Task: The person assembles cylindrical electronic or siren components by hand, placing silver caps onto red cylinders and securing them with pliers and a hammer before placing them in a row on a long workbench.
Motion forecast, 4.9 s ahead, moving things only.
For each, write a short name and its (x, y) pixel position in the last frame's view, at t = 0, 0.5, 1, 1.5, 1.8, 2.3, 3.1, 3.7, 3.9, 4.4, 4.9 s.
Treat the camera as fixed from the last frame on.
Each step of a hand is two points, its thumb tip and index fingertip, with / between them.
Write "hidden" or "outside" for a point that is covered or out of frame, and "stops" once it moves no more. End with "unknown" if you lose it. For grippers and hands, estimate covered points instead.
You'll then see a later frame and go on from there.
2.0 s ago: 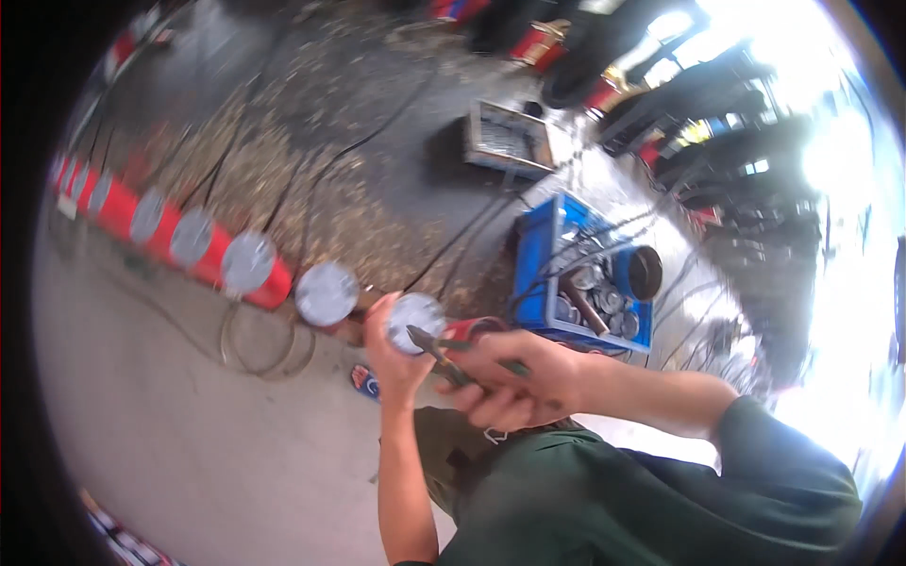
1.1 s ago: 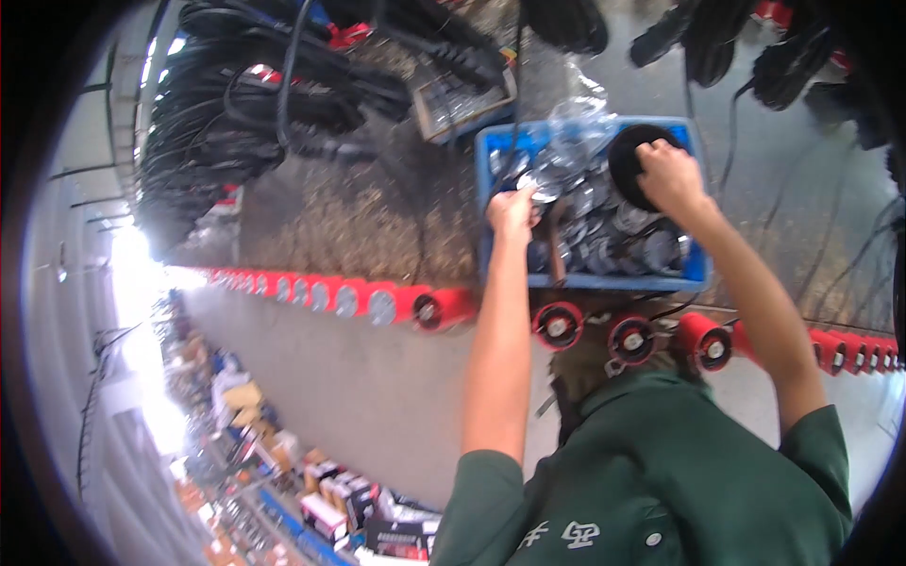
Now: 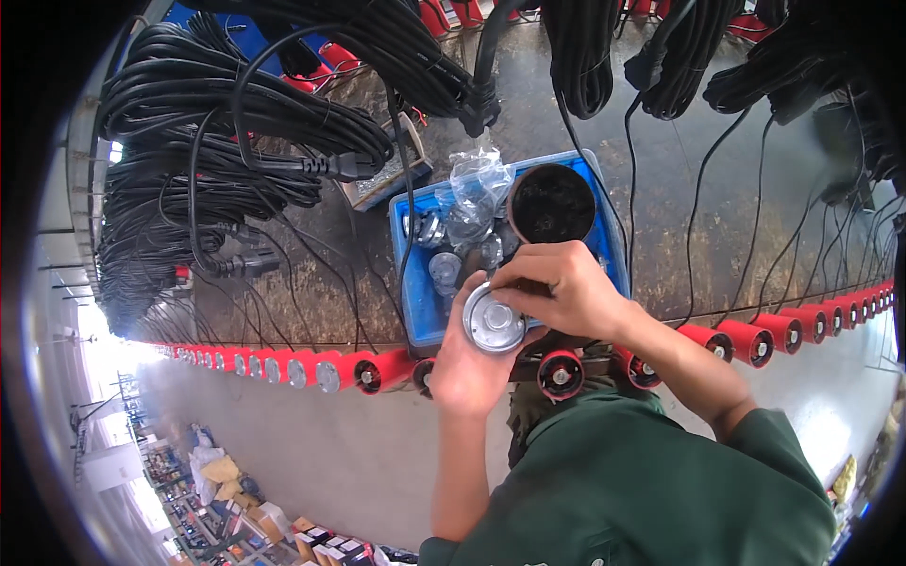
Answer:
round silver cap: (494, 318) (481, 337) (460, 358) (384, 394) (360, 417) (373, 438) (380, 403) hidden hidden hidden hidden
left hand: (452, 346)/(481, 271) (490, 370)/(461, 298) (442, 383)/(434, 322) (331, 400)/(375, 334) (328, 423)/(351, 381) (352, 440)/(362, 418) (400, 403)/(372, 376) (419, 376)/(379, 358) (421, 373)/(380, 359) (428, 368)/(392, 358) (436, 370)/(402, 356)
right hand: (506, 298)/(500, 284) (518, 314)/(529, 300) (560, 200)/(559, 193) (568, 177)/(573, 170) (501, 235)/(508, 233) (387, 380)/(369, 370) (388, 369)/(376, 349) (386, 377)/(387, 353) (388, 376)/(388, 353) (384, 374)/(367, 348) (391, 378)/(375, 364)

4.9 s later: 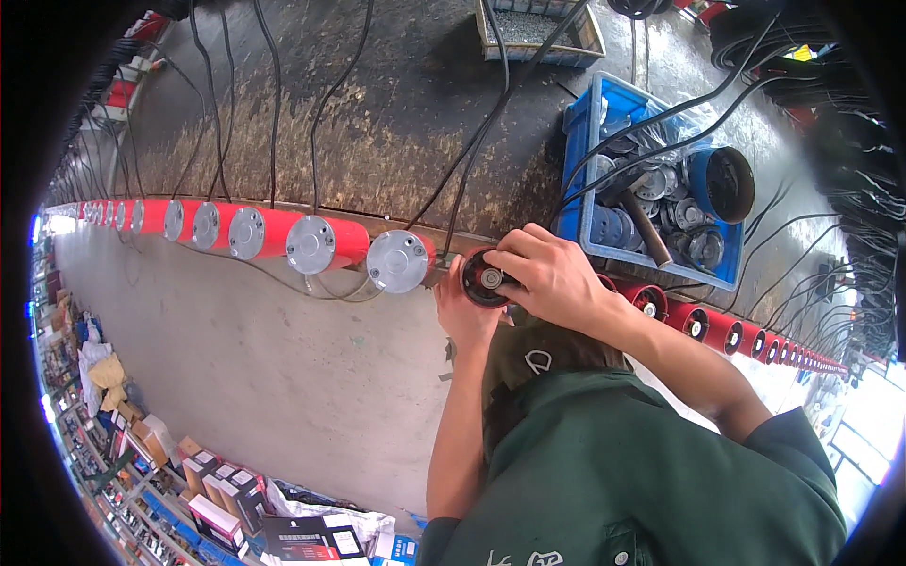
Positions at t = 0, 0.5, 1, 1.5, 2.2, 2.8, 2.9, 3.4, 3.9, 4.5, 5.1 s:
round silver cap: hidden hidden hidden (456, 358) (507, 275) (496, 280) (495, 281) (494, 282) (493, 279) (518, 280) (510, 291)
left hand: (507, 288)/(466, 259) (510, 282)/(464, 256) (503, 285)/(466, 260) (412, 334)/(445, 319) (514, 325)/(443, 279) (522, 307)/(454, 258) (522, 305)/(459, 257) (514, 305)/(480, 266) (512, 300)/(484, 268) (534, 286)/(475, 252) (528, 291)/(471, 258)
right hand: (507, 288)/(496, 261) (521, 273)/(514, 265) (507, 291)/(498, 278) (506, 315)/(501, 272) (535, 280)/(531, 251) (534, 268)/(527, 244) (537, 280)/(522, 253) (530, 283)/(521, 262) (512, 254)/(514, 237) (484, 241)/(474, 236) (477, 244)/(464, 242)

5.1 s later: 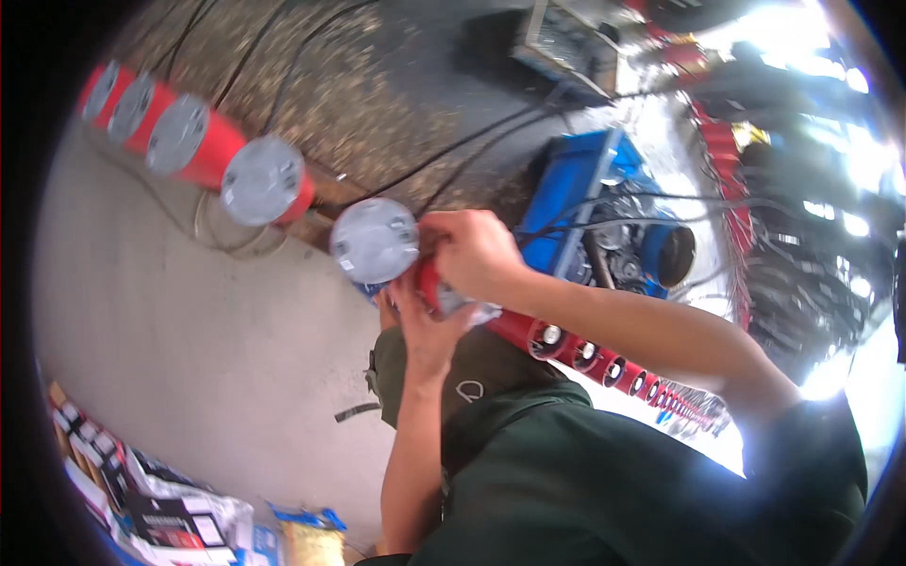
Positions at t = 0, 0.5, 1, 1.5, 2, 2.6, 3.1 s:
dark metal pliers: hidden hidden hidden (590, 281) (532, 276) (538, 278) (513, 265)
round silver cap: (462, 301) (393, 270) (428, 263) (475, 291) (481, 289) (488, 287) (488, 286)
left hand: (478, 305)/(419, 252) (407, 286)/(395, 258) (441, 286)/(408, 255) (503, 315)/(463, 236) (505, 312)/(482, 249) (513, 311)/(488, 248) (514, 308)/(491, 247)
right hand: (443, 241)/(425, 233) (622, 277)/(629, 268) (609, 288)/(616, 274) (612, 325)/(589, 281) (590, 275)/(549, 238) (609, 317)/(562, 266) (566, 378)/(554, 361)

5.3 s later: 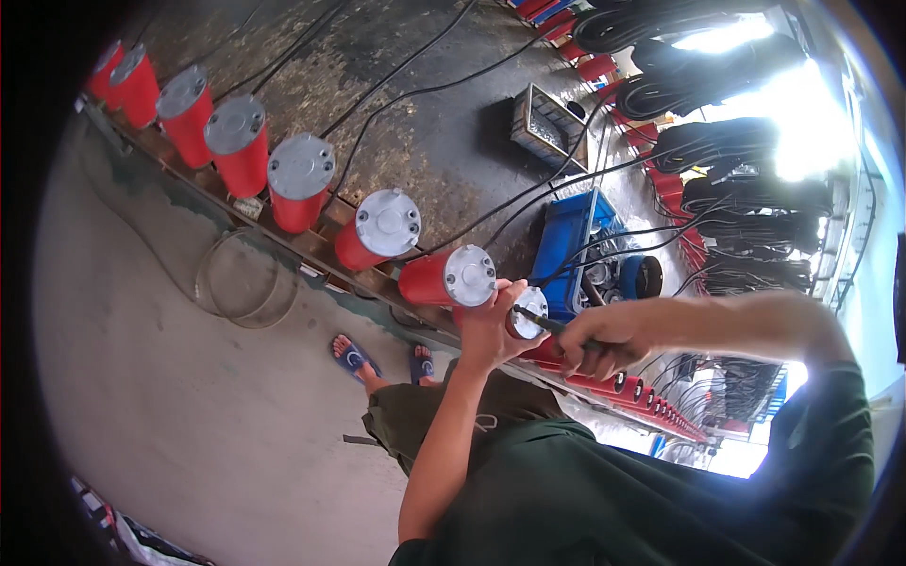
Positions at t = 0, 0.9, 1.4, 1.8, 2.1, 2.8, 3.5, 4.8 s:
round silver cap: hidden hidden hidden (555, 269) (513, 291) (656, 364) (659, 357) (591, 369)
left hand: (538, 334)/(521, 286) (539, 288)/(531, 273) (511, 282)/(512, 272) (558, 265)/(552, 253) (515, 289)/(502, 280) (661, 368)/(651, 339) (660, 378)/(656, 331) (591, 375)/(574, 340)
right hand: (563, 356)/(561, 354) (624, 323)/(628, 308) (617, 275)/(613, 276) (630, 279)/(628, 278) (640, 277)/(637, 269) (671, 359)/(673, 350) (657, 350)/(659, 344) (653, 286)/(650, 280)

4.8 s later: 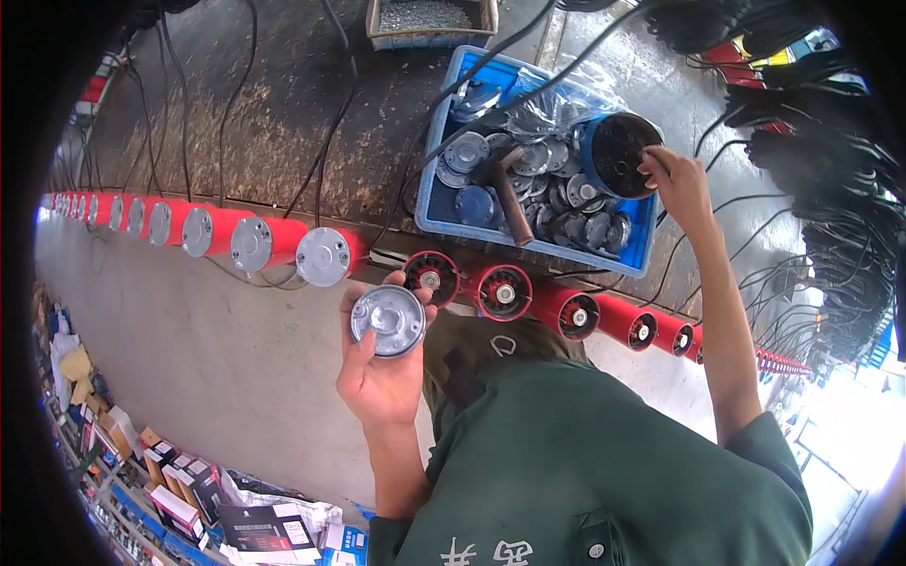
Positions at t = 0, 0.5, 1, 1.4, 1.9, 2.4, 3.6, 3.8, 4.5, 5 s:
hammer with brown handle: (507, 194) (507, 194) (507, 194) (507, 194) (507, 194) (507, 194) (507, 194) (507, 194) (517, 202) (553, 185)
round silver cap: (388, 321) (369, 345) (369, 348) (388, 347) (411, 345) (447, 282) (439, 281) (439, 281) (435, 282) (438, 275)
left hand: (364, 333)/(356, 282) (350, 359)/(338, 314) (354, 360)/(343, 319) unknown
right hand: (646, 159)/(644, 151) (555, 231)/(553, 230) (450, 290)/(436, 272) (450, 292)/(429, 267) (464, 353)/(441, 334) (471, 274)/(473, 255) (475, 269)/(468, 254) (474, 269)/(469, 254) (498, 182)/(508, 169) (540, 235)/(553, 227)

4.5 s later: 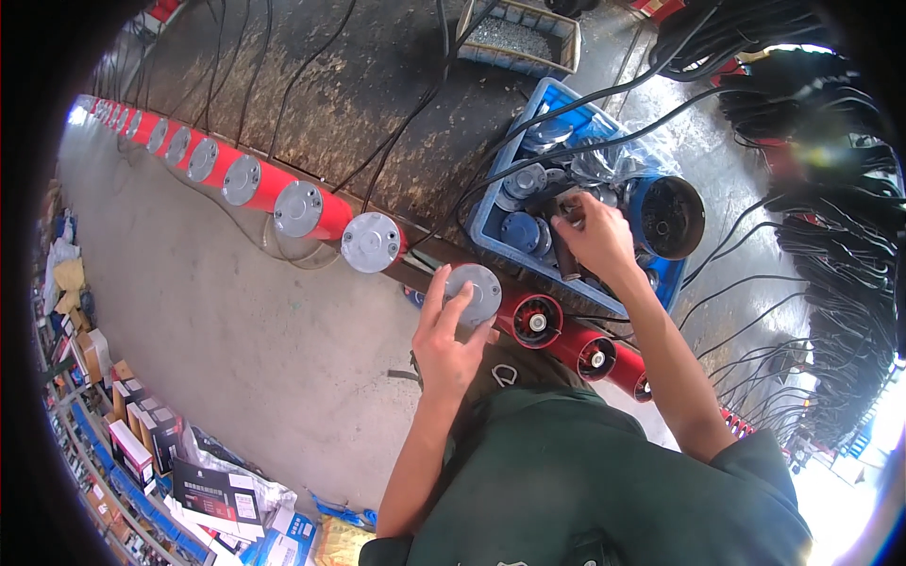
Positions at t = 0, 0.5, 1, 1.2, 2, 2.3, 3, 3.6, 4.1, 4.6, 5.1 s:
hammer with brown handle: (562, 238) (601, 234) (525, 299) (530, 292) (522, 285) (526, 296) (538, 272) (558, 269) (535, 278) (527, 272) (551, 194)
round silver cap: (471, 294) (476, 288) (483, 280) (484, 280) (482, 278) (487, 276) (491, 276) (487, 279) (488, 273) (480, 279) (459, 276)
left hand: (488, 318)/(471, 286) (514, 303)/(447, 258) (513, 293)/(458, 257) (513, 289)/(457, 255) (513, 285)/(454, 253) (520, 286)/(453, 254) (522, 280)/(465, 252) (517, 281)/(460, 255) (518, 281)/(455, 249) (514, 285)/(461, 254) (492, 277)/(447, 254)
right hand: (551, 215)/(562, 204) (584, 273)/(595, 269) (537, 324)/(548, 309) (538, 323)/(553, 309) (537, 320)/(553, 306) (537, 321)/(549, 306) (545, 301)/(560, 291) (546, 315)/(560, 306) (534, 312)/(549, 297) (539, 312)/(550, 300) (592, 252)/(598, 234)

